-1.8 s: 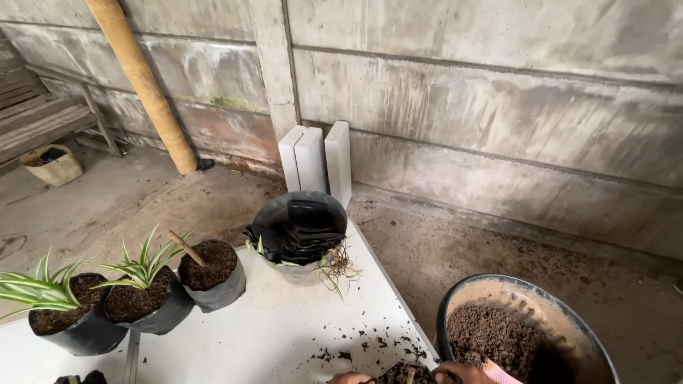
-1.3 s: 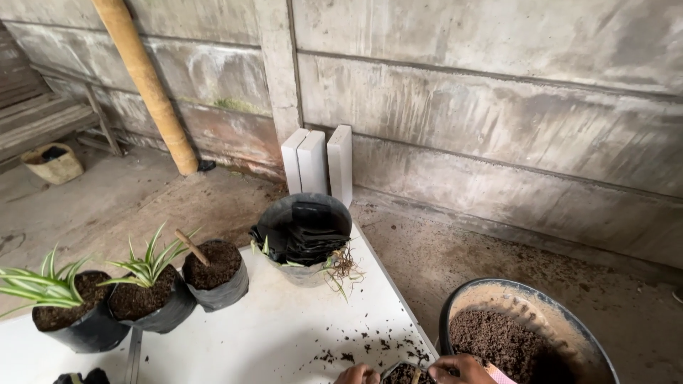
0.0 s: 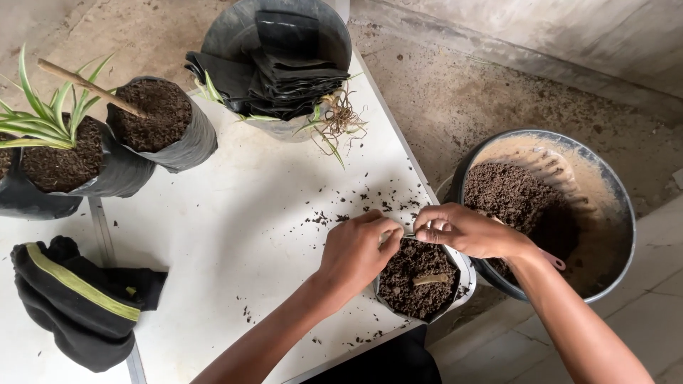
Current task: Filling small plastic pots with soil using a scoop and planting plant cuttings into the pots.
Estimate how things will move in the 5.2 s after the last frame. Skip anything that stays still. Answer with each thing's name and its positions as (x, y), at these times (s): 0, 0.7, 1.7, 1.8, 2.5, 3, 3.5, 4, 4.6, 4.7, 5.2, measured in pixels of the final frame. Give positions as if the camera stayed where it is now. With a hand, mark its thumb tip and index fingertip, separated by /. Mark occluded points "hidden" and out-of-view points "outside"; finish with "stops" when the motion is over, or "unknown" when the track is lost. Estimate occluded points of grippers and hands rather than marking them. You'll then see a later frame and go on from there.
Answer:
left hand: (399, 232)/(401, 230) (406, 235)/(409, 239) (412, 240)/(412, 239) (413, 236)/(412, 235) (429, 238)/(427, 241) (425, 231)/(422, 230) (381, 263)/(382, 261) (380, 266)/(378, 262) (380, 272)/(376, 280) (381, 270)/(375, 277) (395, 306)/(377, 309)
right hand: (423, 237)/(408, 235) (434, 242)/(420, 241) (445, 248)/(432, 246) (444, 246)/(433, 247) (453, 258)/(442, 265) (459, 263)/(453, 272) (454, 271)/(451, 279) (467, 270)/(454, 273) (465, 274)/(468, 287) (460, 273)/(466, 289) (455, 291)/(467, 308)

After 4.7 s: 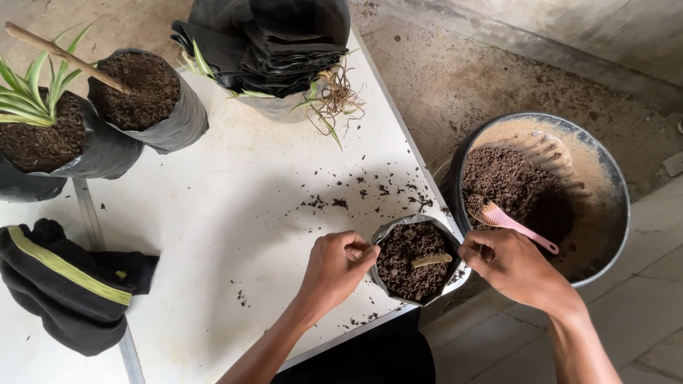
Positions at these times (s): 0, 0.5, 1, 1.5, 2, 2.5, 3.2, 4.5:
left hand: (379, 250)/(374, 256) (394, 285)/(375, 288) (388, 281)/(381, 296) (378, 275)/(381, 288) (382, 273)/(380, 278) (378, 269)/(380, 277) (396, 308)/(395, 273) (406, 240)/(381, 219)
right hand: (458, 252)/(464, 268) (453, 270)/(465, 286) (462, 270)/(472, 274) (476, 293)/(450, 288) (453, 302)/(453, 294) (449, 306)/(445, 307) (421, 313)/(435, 308) (422, 216)/(413, 213)

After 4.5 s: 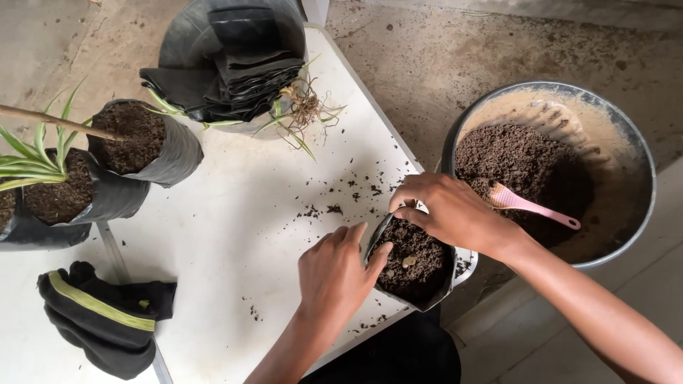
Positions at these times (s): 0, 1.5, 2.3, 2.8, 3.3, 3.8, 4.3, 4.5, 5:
black plastic pot with soil and stem cutting: (412, 259) (410, 259) (415, 256) (402, 257) (401, 260) (396, 264) (401, 258) stops
pink plastic scoop: (531, 207) (522, 185) (531, 193) (539, 204) (447, 226) (472, 248) (434, 239) (432, 237) (466, 271)
left hand: (388, 241)/(363, 223) (393, 214)/(390, 216) (370, 227)/(386, 211) (368, 238)/(375, 214) (365, 245)/(366, 216) (372, 261)/(382, 228) (410, 273)/(405, 258) (409, 270)/(406, 264) (414, 260)/(407, 256)
right hand: (402, 215)/(392, 212) (528, 184)/(528, 176) (536, 192)/(521, 188) (550, 216)/(540, 190) (487, 239)/(459, 218) (512, 279)/(480, 229) (476, 255)/(429, 231) (479, 254)/(429, 238) (524, 298)/(477, 265)

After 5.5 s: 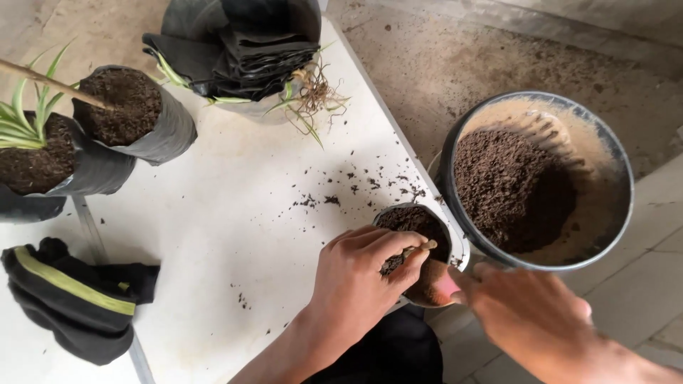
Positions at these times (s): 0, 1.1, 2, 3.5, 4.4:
black plastic pot with soil and stem cutting: (413, 249) (415, 252) (413, 250) (399, 253) (329, 269)
pink plastic scoop: (450, 285) (493, 201) (518, 230) (424, 213) (381, 245)
left hand: (424, 250)/(421, 244) (423, 307)/(373, 220) (404, 267)/(402, 239) (364, 258)/(355, 268) (286, 276)/(281, 296)
right hand: (505, 304)/(457, 270) (520, 208)/(486, 189) (532, 251)/(513, 208) (436, 212)/(420, 202) (407, 253)/(384, 226)

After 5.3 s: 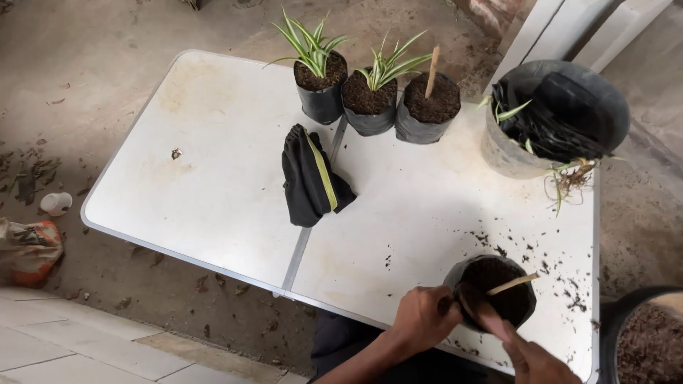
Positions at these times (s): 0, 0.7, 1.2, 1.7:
black plastic pot with soil and stem cutting: (492, 293) (495, 288) (492, 294) (508, 297)
pink plastic scoop: (489, 318) (499, 332) (532, 331) outside
left hand: (452, 307)/(436, 313) (448, 307)/(451, 263) (478, 338)/(462, 257) (494, 336)/(490, 260)
right hand: (502, 341)/(498, 319) (508, 354)/(508, 330) (542, 349)/(541, 325) outside

